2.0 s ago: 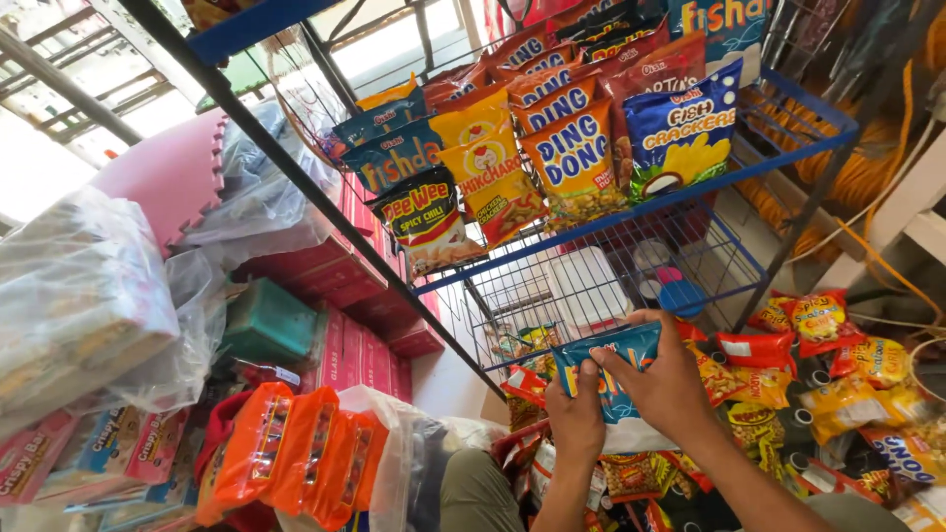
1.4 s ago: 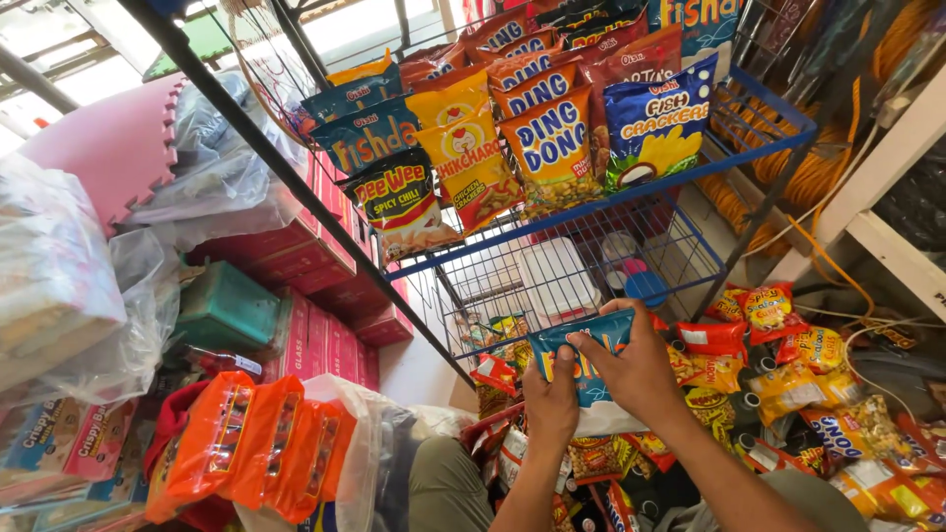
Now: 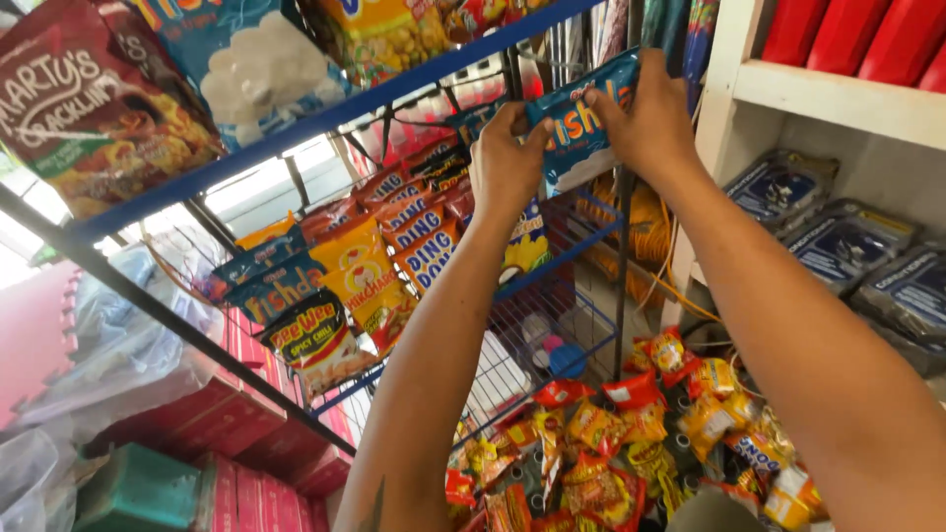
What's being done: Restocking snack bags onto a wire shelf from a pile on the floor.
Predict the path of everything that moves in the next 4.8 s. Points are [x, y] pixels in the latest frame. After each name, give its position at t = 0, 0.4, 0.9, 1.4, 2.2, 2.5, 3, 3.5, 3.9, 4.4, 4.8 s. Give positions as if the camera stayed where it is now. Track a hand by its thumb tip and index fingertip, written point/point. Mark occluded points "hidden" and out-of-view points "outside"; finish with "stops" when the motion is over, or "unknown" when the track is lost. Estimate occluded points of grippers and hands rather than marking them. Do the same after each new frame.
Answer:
teal Fishda snack bag: [582, 130] [548, 126] [544, 152] [544, 157] hidden hidden hidden hidden hidden hidden hidden
left hand: [550, 120]/[530, 111] [526, 123]/[507, 119] [523, 157]/[508, 128] [521, 155]/[504, 132] [561, 453]/[565, 421] outside outside outside outside outside outside
right hand: [589, 93]/[634, 65] [566, 109]/[598, 67] [566, 146]/[580, 108] [582, 168]/[576, 125] [702, 518]/[702, 517] outside outside outside outside outside outside

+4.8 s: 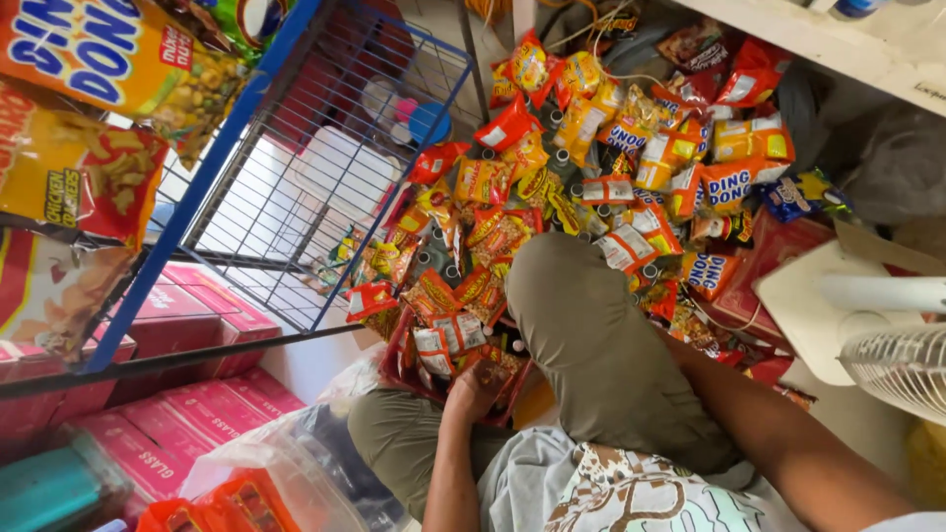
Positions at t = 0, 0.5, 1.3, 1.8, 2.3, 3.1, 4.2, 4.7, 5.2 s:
orange Ding Dong snack bag: [630, 124] [630, 124] [630, 124] [630, 124] [630, 124] [635, 119] [376, 280] [381, 251] [382, 247]
left hand: [502, 374]/[495, 366] [504, 377]/[493, 368] [507, 384]/[500, 378] [501, 380]/[491, 369] [497, 381]/[491, 373] [501, 387]/[497, 378] [360, 306]/[341, 293] [333, 253]/[346, 237] [331, 232]/[362, 236]
right hand: [667, 388]/[658, 381] [645, 386]/[636, 381] [637, 360]/[626, 356] [562, 242]/[554, 242] [611, 175]/[605, 175] [638, 120]/[634, 107] [389, 242]/[390, 213] [386, 246]/[369, 203] [359, 238]/[362, 215]

